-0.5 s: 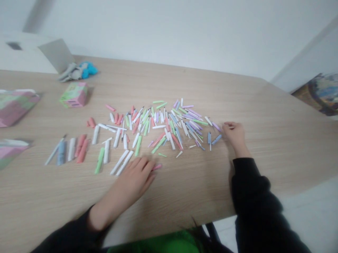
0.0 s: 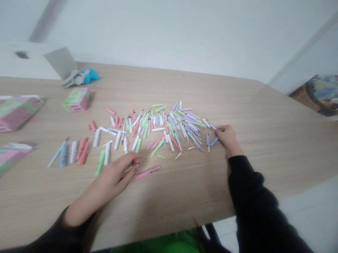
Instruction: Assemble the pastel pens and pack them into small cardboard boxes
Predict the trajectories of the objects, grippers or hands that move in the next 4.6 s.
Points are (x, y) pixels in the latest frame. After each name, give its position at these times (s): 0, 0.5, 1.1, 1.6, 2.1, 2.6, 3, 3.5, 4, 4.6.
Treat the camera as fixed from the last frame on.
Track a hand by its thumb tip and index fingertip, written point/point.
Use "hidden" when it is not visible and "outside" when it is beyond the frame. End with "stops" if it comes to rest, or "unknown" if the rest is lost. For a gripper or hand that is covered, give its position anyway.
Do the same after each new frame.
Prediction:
blue pen cap: (214, 141) (214, 141) (214, 141) (217, 139) (215, 134) (217, 136) (219, 139) stops
small purple pen plunger: (199, 148) (199, 148) (199, 148) (199, 148) (199, 148) (199, 148) hidden hidden hidden (152, 161)
left hand: (137, 165)/(141, 163) (132, 164)/(135, 168) (135, 165)/(135, 171) (134, 165)/(133, 171) (133, 164)/(132, 172) (133, 165)/(133, 171) (134, 165)/(132, 170) (135, 165)/(132, 174) (164, 167)/(159, 183) (154, 159)/(149, 176)
right hand: (215, 130)/(215, 129) (217, 129)/(218, 129) (222, 133)/(223, 140) (215, 136)/(218, 143) (211, 135)/(216, 143) (212, 135)/(213, 137) (198, 144)/(197, 145) (193, 142)/(195, 146) (164, 168)/(164, 171) (189, 151)/(188, 152)

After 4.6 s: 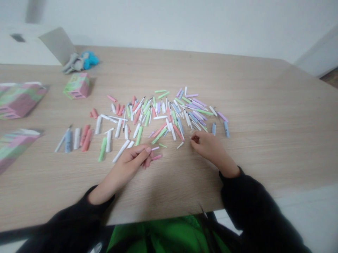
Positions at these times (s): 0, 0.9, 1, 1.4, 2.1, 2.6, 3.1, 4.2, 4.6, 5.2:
small purple pen plunger: (155, 149) (161, 151) (160, 150) (160, 150) (162, 153) (163, 162) (162, 161) hidden hidden hidden
left hand: (153, 148)/(149, 164) (154, 152)/(148, 168) (154, 151)/(147, 168) (154, 151)/(147, 168) (156, 154)/(149, 169) (160, 166)/(157, 171) (160, 162)/(158, 172) (132, 127)/(128, 143) (181, 102)/(178, 107) (201, 103)/(202, 103)
right hand: (192, 141)/(192, 142) (173, 147)/(171, 144) (173, 146)/(167, 143) (171, 144)/(172, 145) (162, 156)/(164, 155) (159, 166)/(152, 162) (158, 170)/(149, 166) (190, 137)/(186, 132) (229, 126)/(226, 120) (229, 139)/(223, 131)

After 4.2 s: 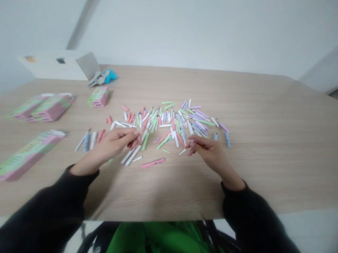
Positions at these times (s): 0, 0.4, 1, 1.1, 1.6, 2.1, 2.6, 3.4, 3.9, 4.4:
purple pen barrel: hidden hidden hidden hidden (212, 105) (158, 121) (134, 129) (128, 135) (133, 137) (134, 138)
left hand: (142, 132)/(137, 146) (184, 113)/(182, 117) (204, 114)/(205, 114) (204, 116)/(205, 115) (212, 107)/(211, 107) (163, 125)/(166, 125) (135, 123)/(136, 136) (129, 130)/(128, 144) (136, 134)/(132, 145) (135, 137)/(134, 148)
right hand: (191, 144)/(187, 140) (227, 135)/(225, 130) (228, 148)/(222, 140) (228, 149)/(221, 140) (226, 145)/(220, 140) (206, 138)/(202, 134) (178, 140)/(173, 136) (177, 143)/(172, 139) (178, 144)/(172, 140) (176, 148)/(170, 143)

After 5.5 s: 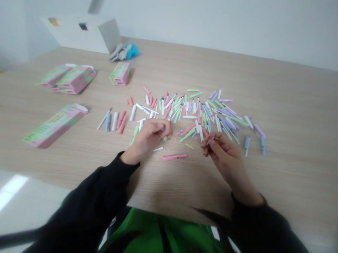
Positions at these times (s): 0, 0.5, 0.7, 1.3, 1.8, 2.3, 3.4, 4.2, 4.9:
purple pen barrel: (163, 128) (168, 131) (167, 132) (167, 131) (166, 131) (166, 131) (164, 132) (180, 147) (180, 149)
white pen refill: hidden hidden hidden hidden hidden hidden (199, 146) (220, 150) (215, 151)
left hand: (167, 123)/(161, 139) (171, 127)/(164, 143) (171, 128)/(164, 144) (172, 129)/(162, 143) (173, 133)/(166, 144) (184, 133)/(185, 133) (185, 126)/(178, 136) (185, 149)/(189, 151) (183, 151)/(186, 154)
right hand: (208, 141)/(207, 141) (221, 138)/(225, 141) (221, 138)/(225, 140) (231, 135)/(228, 136) (208, 134)/(213, 144) (207, 133)/(211, 143) (189, 145)/(182, 142) (224, 146)/(205, 160) (214, 146)/(201, 161)

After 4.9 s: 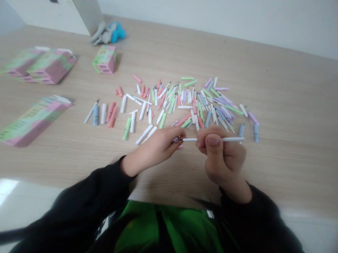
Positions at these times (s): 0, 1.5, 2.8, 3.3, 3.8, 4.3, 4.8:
purple pen barrel: (176, 140) hidden hidden (154, 121) (172, 133) (171, 135) (159, 169)
white pen refill: (212, 139) (198, 123) (182, 124) hidden hidden hidden hidden
left hand: (179, 142)/(182, 145) (178, 136)/(183, 138) (166, 113)/(167, 125) (154, 100)/(150, 113) (194, 132)/(178, 144) (191, 132)/(179, 147) (182, 157)/(170, 172)
right hand: (211, 134)/(197, 151) (175, 127)/(176, 141) (189, 121)/(185, 114) (197, 119)/(196, 115) (189, 118)/(187, 107) (183, 121)/(178, 112) (168, 143)/(150, 145)

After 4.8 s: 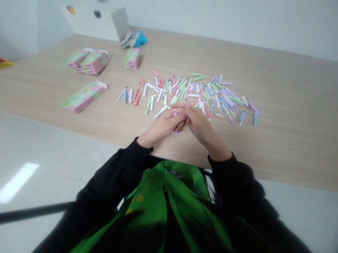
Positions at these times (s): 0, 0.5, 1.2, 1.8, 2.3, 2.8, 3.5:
purple pen barrel: (176, 122) (171, 111) (177, 113) (167, 108) (173, 109) (185, 102) (186, 92)
small purple pen plunger: hidden (182, 102) (194, 102) (192, 104) (189, 101) (198, 94) hidden
left hand: (192, 112)/(183, 126) (187, 103)/(183, 115) (178, 92)/(183, 104) (157, 98)/(160, 97) (164, 102)/(166, 100) (182, 97)/(184, 103) (189, 89)/(193, 97)
right hand: (184, 100)/(169, 110) (184, 104)/(181, 100) (196, 104)/(195, 98) (193, 106)/(193, 101) (189, 104)/(193, 100) (197, 94)/(201, 93) (203, 80)/(201, 77)

